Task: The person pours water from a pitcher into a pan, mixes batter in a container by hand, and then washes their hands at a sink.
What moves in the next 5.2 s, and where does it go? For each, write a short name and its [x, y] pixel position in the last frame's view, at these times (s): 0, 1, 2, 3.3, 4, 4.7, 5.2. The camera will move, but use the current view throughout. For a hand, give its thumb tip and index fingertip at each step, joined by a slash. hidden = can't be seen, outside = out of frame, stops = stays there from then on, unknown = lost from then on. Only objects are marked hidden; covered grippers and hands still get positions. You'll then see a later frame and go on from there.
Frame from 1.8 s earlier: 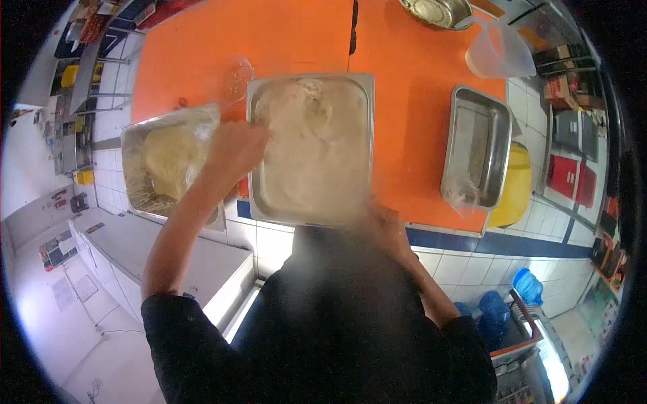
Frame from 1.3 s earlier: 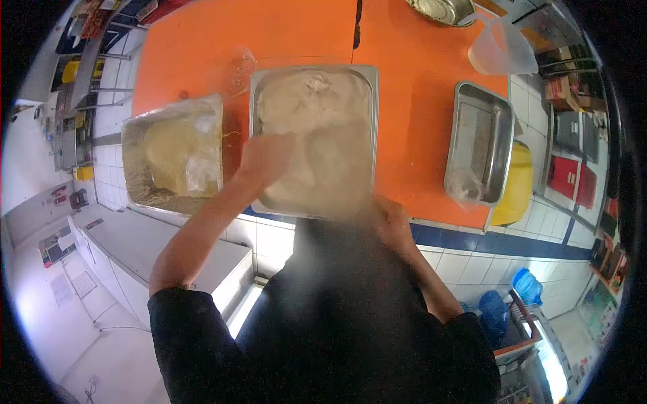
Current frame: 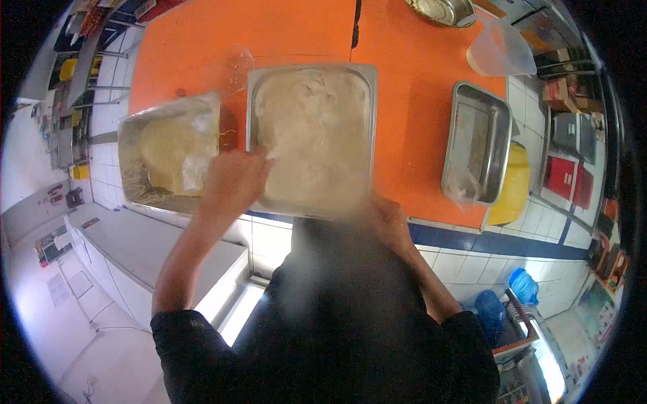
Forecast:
steel pan of breadcrumbs: [170, 154] [170, 154] [137, 167] [132, 159] [164, 144] [154, 175] [154, 151]
white plastic rice paddle: [283, 151] [313, 128] [300, 154] [352, 189] [271, 190] [325, 200] [304, 178]
left hand: [266, 160]/[258, 161] [290, 147]/[288, 145] [151, 181]/[151, 176] [121, 178]/[122, 174] [110, 172]/[114, 168] [116, 179]/[121, 175] [111, 140]/[107, 138]
right hand: [367, 201]/[368, 203] [367, 201]/[365, 198] [300, 178]/[304, 177] [341, 223]/[349, 219] [270, 218]/[282, 216] [309, 227]/[317, 222] [296, 213]/[303, 206]

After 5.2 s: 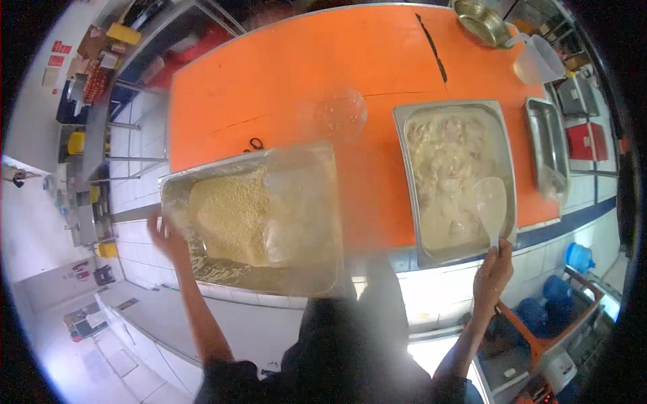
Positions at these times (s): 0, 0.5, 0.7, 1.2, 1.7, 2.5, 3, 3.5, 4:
steel pan of breadcrumbs: [257, 220] [265, 231] stops
white plastic rice paddle: [491, 212] [491, 251] [491, 254] [518, 223] [519, 212] [523, 216] [524, 216] [521, 219] [521, 208]
metal tongs with red grips: hidden hidden hidden [229, 137] [377, 134] [407, 130] [422, 129] [425, 191] [401, 193]
left hand: [171, 211]/[162, 209] [242, 156]/[238, 153] [243, 157]/[241, 160] [213, 145]/[208, 140] [397, 165]/[391, 145] [486, 143]/[480, 129] [453, 156]/[438, 151] [458, 217]/[459, 194] [431, 227]/[422, 216]
right hand: [496, 247]/[496, 238] [490, 289]/[490, 285] [489, 291]/[490, 288] [520, 255]/[526, 249] [529, 237]/[531, 228] [529, 242]/[529, 235] [529, 241]/[533, 236] [529, 244]/[532, 236] [531, 230]/[534, 220]

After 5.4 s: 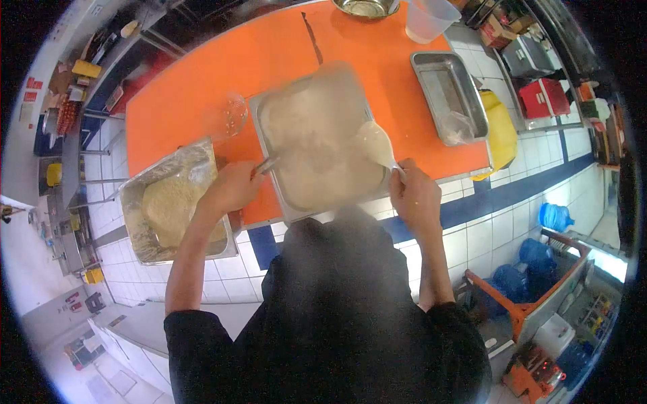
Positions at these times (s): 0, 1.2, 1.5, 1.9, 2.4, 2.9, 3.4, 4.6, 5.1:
white plastic rice paddle: [378, 147] [330, 187] [334, 167] [322, 187] [336, 177] [353, 170] [359, 168] [340, 175] [343, 169]
metal tongs with red grips: [273, 162] [257, 199] [265, 196] [257, 193] [270, 195] [302, 193] [289, 194] [284, 190] [279, 185]
left hand: [261, 173]/[249, 178] [252, 212]/[247, 211] [259, 207]/[253, 201] [249, 205]/[243, 205] [245, 201]/[242, 193] [279, 195]/[289, 183] [268, 203]/[269, 192] [258, 206]/[266, 187] [264, 195]/[266, 189]
right hand: [396, 170]/[402, 167] [349, 199]/[352, 196] [354, 171]/[358, 171] [341, 204]/[340, 200] [362, 186]/[366, 186] [372, 177]/[378, 180] [379, 178]/[386, 180] [360, 177]/[365, 179] [363, 174]/[371, 177]

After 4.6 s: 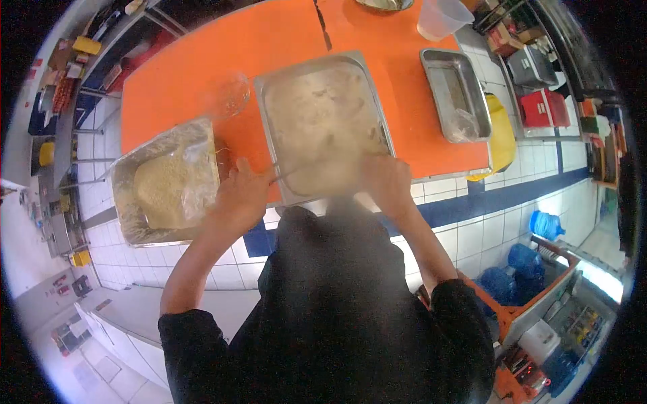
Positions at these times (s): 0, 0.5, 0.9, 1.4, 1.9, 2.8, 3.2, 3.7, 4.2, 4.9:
white plastic rice paddle: [346, 162] [351, 154] [343, 155] [346, 151] [349, 153] [357, 157] [349, 151] [382, 136] [375, 148] [379, 147]
metal tongs with red grips: [288, 172] [283, 167] [280, 164] [297, 165] [304, 166] [277, 192] [296, 186] [277, 177] [294, 182] [284, 172]
left hand: [259, 187]/[269, 168] [266, 176]/[268, 171] [260, 178]/[255, 171] [276, 185]/[269, 177] [293, 176]/[289, 179] [259, 209]/[266, 191] [280, 190]/[279, 185] [266, 185]/[271, 176] [278, 201]/[279, 184] [268, 185]/[265, 176]
right hand: [366, 165]/[371, 167] [370, 162]/[377, 165] [364, 164]/[371, 168] [363, 160]/[369, 165] [367, 161]/[375, 165] [376, 171]/[381, 173] [370, 162]/[377, 166] [401, 152]/[406, 146] [394, 163]/[398, 159] [400, 162]/[404, 155]

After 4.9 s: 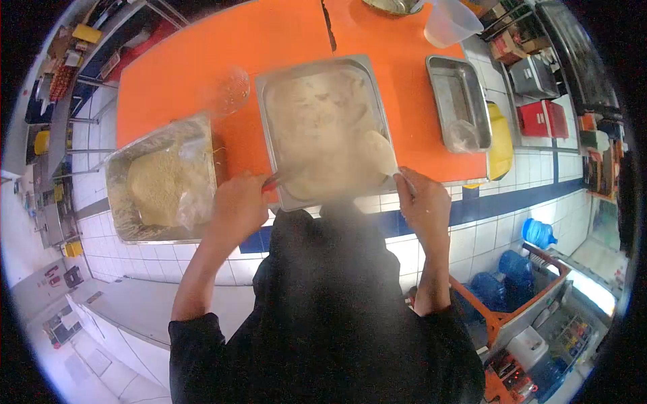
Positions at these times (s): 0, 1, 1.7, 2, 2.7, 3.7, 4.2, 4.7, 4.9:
white plastic rice paddle: [381, 156] [368, 169] [348, 181] [348, 181] hidden hidden hidden hidden hidden
metal tongs with red grips: [283, 176] [306, 184] [292, 209] [292, 209] hidden hidden hidden hidden hidden
left hand: [267, 190]/[264, 181] [297, 211]/[294, 199] [242, 251]/[228, 217] [143, 307]/[130, 294] [156, 304]/[156, 304] [86, 282]/[87, 282] unknown
right hand: [403, 174]/[407, 167] [374, 196]/[377, 189] [299, 204]/[308, 172] [149, 284]/[138, 275] [98, 285]/[95, 278] [108, 226]/[109, 224] unknown

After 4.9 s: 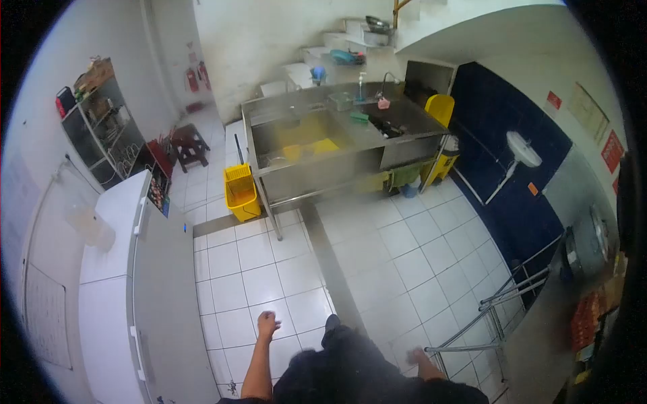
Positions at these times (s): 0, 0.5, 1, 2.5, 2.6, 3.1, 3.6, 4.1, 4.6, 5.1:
left hand: [274, 311]/[274, 309] [286, 183]/[288, 184] [293, 126]/[295, 128] [304, 113]/[304, 116] [305, 113]/[305, 115] [311, 123]/[310, 126] [302, 114]/[305, 117] [293, 114]/[298, 115] [298, 109]/[304, 110] [296, 104]/[294, 106]
right hand: [406, 357]/[409, 355] [335, 171]/[335, 173] [306, 106]/[305, 107] [300, 110]/[299, 113] [300, 108]/[299, 111] [303, 109]/[301, 112] [300, 107]/[300, 111] [297, 107]/[297, 109] [294, 100]/[294, 101] [296, 99]/[297, 102]

